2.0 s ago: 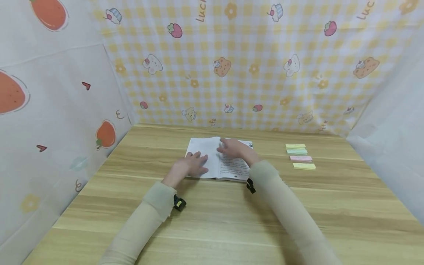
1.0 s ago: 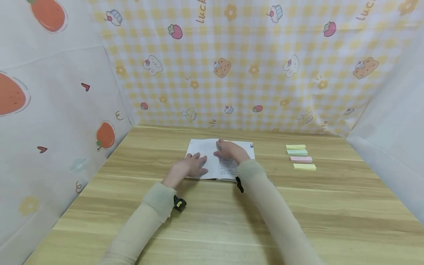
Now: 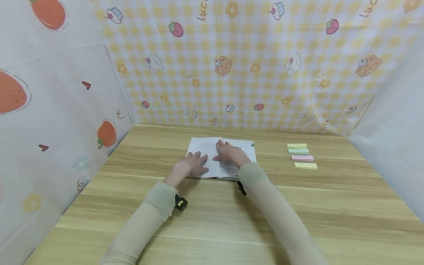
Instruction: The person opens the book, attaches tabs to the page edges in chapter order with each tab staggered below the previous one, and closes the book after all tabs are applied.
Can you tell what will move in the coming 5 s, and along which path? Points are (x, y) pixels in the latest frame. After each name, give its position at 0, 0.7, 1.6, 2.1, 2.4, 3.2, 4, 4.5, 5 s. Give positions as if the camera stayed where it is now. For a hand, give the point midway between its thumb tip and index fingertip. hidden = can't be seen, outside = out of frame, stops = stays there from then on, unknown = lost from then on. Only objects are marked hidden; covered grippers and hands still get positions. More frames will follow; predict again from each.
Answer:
right hand: (212, 150) (211, 156) (212, 163) (212, 167) (213, 169) (219, 177) (216, 178) (217, 172) (223, 160)

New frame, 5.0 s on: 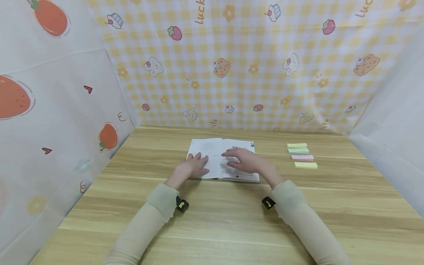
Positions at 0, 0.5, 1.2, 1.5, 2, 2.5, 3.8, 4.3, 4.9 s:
right hand: (222, 161) (229, 153) (243, 142) (249, 140) (258, 135) (271, 134) (289, 140) (291, 144) (291, 145)

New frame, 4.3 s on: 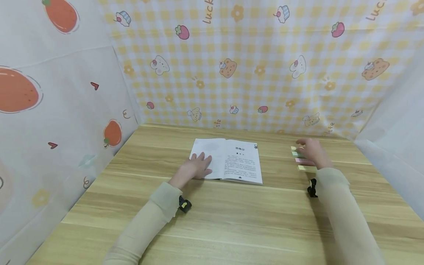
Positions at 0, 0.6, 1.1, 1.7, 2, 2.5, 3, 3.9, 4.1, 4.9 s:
yellow sticky tab pad: (300, 149) (300, 149) (300, 149) (301, 149) (300, 147) (300, 143) (296, 141) (293, 139) (293, 138) (276, 137)
right hand: (296, 146) (296, 148) (296, 149) (298, 149) (298, 147) (298, 142) (293, 139) (292, 138) (291, 137) (274, 136)

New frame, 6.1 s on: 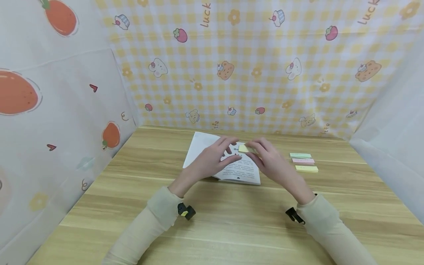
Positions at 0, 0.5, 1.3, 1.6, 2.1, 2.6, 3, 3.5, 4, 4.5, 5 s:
yellow sticky tab pad: (248, 149) (246, 152) (244, 148) (244, 148) (243, 148) (243, 150) (242, 148) (233, 140) (221, 131) (205, 126) (192, 127)
left hand: (238, 150) (238, 154) (235, 152) (235, 151) (235, 152) (235, 152) (233, 150) (224, 141) (211, 132) (195, 126) (183, 127)
right hand: (244, 150) (242, 153) (244, 149) (248, 150) (249, 148) (249, 148) (255, 144) (257, 142) (256, 143) stops

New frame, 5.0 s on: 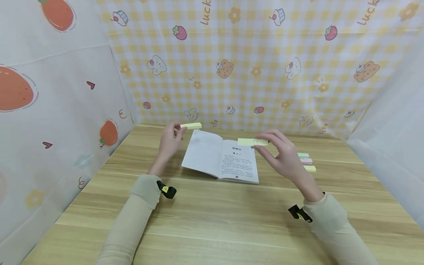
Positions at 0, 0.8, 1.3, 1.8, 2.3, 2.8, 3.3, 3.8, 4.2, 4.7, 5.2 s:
yellow sticky tab pad: (191, 126) (181, 134) (178, 140) (175, 143) stops
single yellow sticky tab: (252, 142) (251, 143) (251, 143) (250, 144) (250, 144) (250, 144) (253, 141) (256, 139) (260, 137) (264, 135) (263, 135)
left hand: (181, 126) (171, 134) (169, 139) (166, 142) (165, 147) (164, 148) (164, 137) (172, 130) (181, 128) (199, 127) (216, 130)
right hand: (254, 143) (252, 144) (251, 144) (251, 145) (250, 145) (250, 144) (255, 142) (258, 140) (261, 138) (265, 137) (264, 135)

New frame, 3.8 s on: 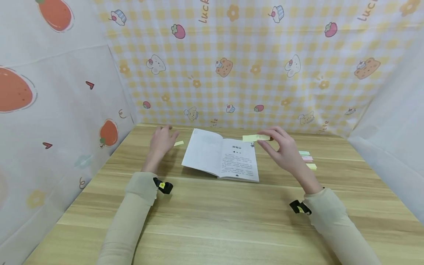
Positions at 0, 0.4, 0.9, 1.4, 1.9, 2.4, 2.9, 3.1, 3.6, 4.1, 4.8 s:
single yellow sticky tab: (256, 138) (260, 136) (264, 134) (263, 133) (265, 134) (261, 138) (260, 141) (259, 142) (259, 143) stops
left hand: (172, 129) (181, 127) (199, 126) (216, 129) (232, 134) (240, 139) (244, 142) (244, 143) (246, 146) stops
right hand: (257, 139) (261, 136) (265, 135) (264, 133) (265, 133) (261, 137) (260, 140) (259, 141) (258, 143) stops

